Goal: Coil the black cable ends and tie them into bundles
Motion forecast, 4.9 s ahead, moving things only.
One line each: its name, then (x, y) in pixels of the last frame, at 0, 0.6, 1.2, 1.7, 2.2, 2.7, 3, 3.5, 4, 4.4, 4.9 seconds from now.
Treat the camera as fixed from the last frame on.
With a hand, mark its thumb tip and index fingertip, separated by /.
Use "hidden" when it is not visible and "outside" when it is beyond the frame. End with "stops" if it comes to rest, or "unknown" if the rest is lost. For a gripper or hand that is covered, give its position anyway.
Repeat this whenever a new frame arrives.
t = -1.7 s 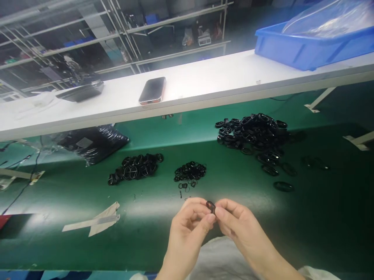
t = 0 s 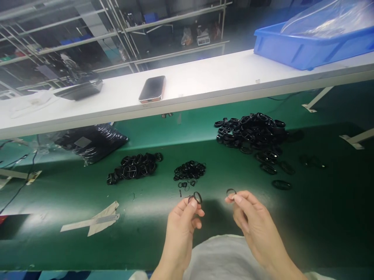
thin black ring: (197, 198) (202, 207) (201, 207) (194, 206) hidden hidden hidden (183, 208) stops
small black loop: (231, 193) (219, 206) (215, 206) (211, 212) (212, 209) (209, 207) (214, 208) (214, 210) (214, 216) (211, 208) (211, 209)
left hand: (198, 199)/(199, 205) (212, 211)/(209, 211) (214, 215)/(209, 213) (202, 201)/(201, 207) (188, 186)/(185, 184) (187, 188)/(184, 185) (192, 188)/(192, 191) (214, 215)/(211, 212) (213, 216)/(212, 221) (211, 214)/(208, 213) (215, 213)/(214, 216)
right hand: (234, 194)/(231, 204) (217, 210)/(218, 217) (214, 210)/(214, 217) (205, 215)/(207, 211) (210, 209)/(208, 206) (210, 206)/(209, 206) (213, 208)/(211, 206) (215, 210)/(210, 219) (216, 211)/(215, 225) (219, 215)/(215, 216) (217, 217)/(209, 215)

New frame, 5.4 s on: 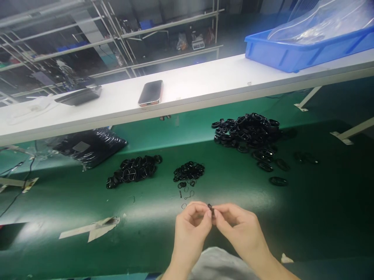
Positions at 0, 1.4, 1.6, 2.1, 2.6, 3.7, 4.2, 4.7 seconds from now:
small black loop: (211, 209) (206, 203) (192, 202) (194, 201) (178, 197) hidden hidden hidden
small black tie: hidden (223, 197) (221, 197) (208, 198) hidden hidden hidden hidden
coiled black cable: hidden hidden hidden hidden hidden hidden (221, 139) (217, 158)
left hand: (211, 211)/(212, 216) (204, 200)/(203, 203) (196, 199)/(194, 203) (194, 196)/(195, 201) (182, 196)/(178, 193) unknown
right hand: (213, 212)/(210, 213) (225, 195)/(223, 201) (223, 195)/(222, 200) (208, 197)/(208, 203) (208, 202)/(204, 199) (224, 140)/(225, 134) (224, 144)/(225, 139) (218, 167)/(218, 158)

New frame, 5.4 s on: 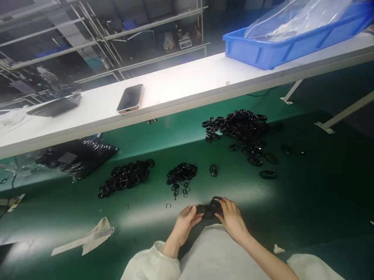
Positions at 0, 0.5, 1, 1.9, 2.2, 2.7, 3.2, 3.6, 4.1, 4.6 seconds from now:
coiled black cable: (202, 210) (202, 245) (195, 266) (193, 271) (198, 271) (192, 235) (187, 226) stops
coiled black cable: hidden hidden hidden hidden hidden (219, 209) (210, 210) (203, 229) (206, 244) (197, 259)
left hand: (196, 206)/(200, 207) (195, 212)/(204, 212) (211, 253)/(205, 220) (212, 267)/(200, 208) (207, 262)/(199, 210) (193, 209)/(198, 213) (199, 212)/(195, 206) (213, 244)/(207, 209) (220, 266)/(212, 229) (192, 277)/(200, 236)
right hand: (218, 213)/(217, 202) (207, 227)/(201, 225) (208, 236)/(209, 252) (211, 226)/(208, 233) (207, 228)/(201, 231) (220, 201)/(216, 201) (215, 220)/(218, 223) (214, 236)/(210, 239) (220, 251)/(223, 266) (204, 234)/(204, 249)

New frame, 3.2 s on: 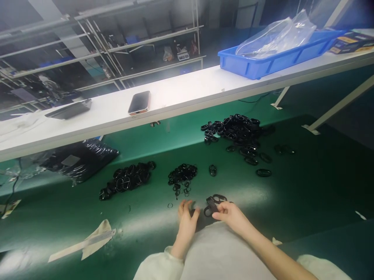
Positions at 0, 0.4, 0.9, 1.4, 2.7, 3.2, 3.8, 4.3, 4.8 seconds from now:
coiled black cable: (212, 205) (206, 215) (210, 225) (202, 235) (197, 214) (200, 218) hidden hidden hidden
coiled black cable: (208, 212) (208, 212) hidden hidden (211, 210) (210, 206) (210, 220) (205, 226) (205, 215)
left hand: (200, 207)/(197, 202) (215, 225)/(209, 199) (222, 241)/(214, 214) (199, 246)/(204, 216) (197, 212)/(194, 203) (202, 210)/(202, 207) (212, 234)/(213, 203) (202, 244)/(212, 211) (217, 226)/(209, 206)
right hand: (216, 214)/(219, 217) (216, 220)/(212, 223) (221, 227)/(225, 242) (208, 216)/(208, 231) (221, 211)/(215, 208) (220, 209)/(213, 208) (215, 219)/(210, 221) (218, 223)/(220, 232) (228, 200)/(224, 199)

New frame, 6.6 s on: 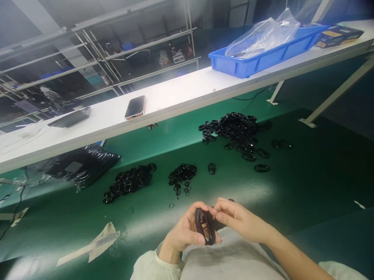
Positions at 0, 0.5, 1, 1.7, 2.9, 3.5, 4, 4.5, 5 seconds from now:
coiled black cable: (205, 226) (202, 221) (204, 222) (199, 219) (212, 211) (208, 218) (209, 215) hidden hidden
coiled black cable: (212, 168) (212, 168) (212, 168) (212, 168) (212, 168) (212, 168) (209, 168) (206, 200) (202, 209)
left hand: (202, 245)/(204, 210) (201, 237)/(203, 205) (204, 239)/(205, 207) (198, 234)/(200, 201) (210, 211)/(214, 194) (203, 215)/(207, 203) (213, 223)/(206, 207) (210, 213)/(212, 190) (199, 216)/(204, 195)
right hand: (216, 208)/(216, 215) (220, 210)/(215, 211) (216, 221)/(214, 223) (225, 211)/(227, 220) (215, 221)/(212, 199) (214, 209)/(217, 215) (207, 170)/(209, 168) (207, 201)/(211, 209) (216, 208)/(213, 209)

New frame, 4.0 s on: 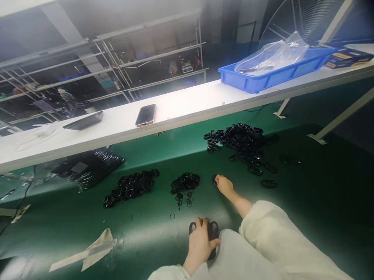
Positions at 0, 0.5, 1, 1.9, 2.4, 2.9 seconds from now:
coiled black cable: (192, 228) hidden hidden (193, 232) (193, 235) (170, 213)
coiled black cable: (213, 231) hidden hidden (204, 235) (203, 233) (183, 210)
coiled black cable: hidden hidden hidden (235, 235) (212, 233) (185, 210)
coiled black cable: (215, 180) (213, 216) (208, 226) (214, 234) hidden hidden
left hand: (217, 241)/(209, 221) (217, 231)/(218, 205) (205, 234)/(210, 210) (203, 232)/(190, 226) (204, 237)/(194, 230) (181, 214)/(174, 210)
right hand: (212, 181)/(214, 179) (214, 218)/(217, 226) (223, 226)/(220, 227) (233, 237)/(231, 230) (207, 230)/(215, 226) (181, 213)/(190, 206)

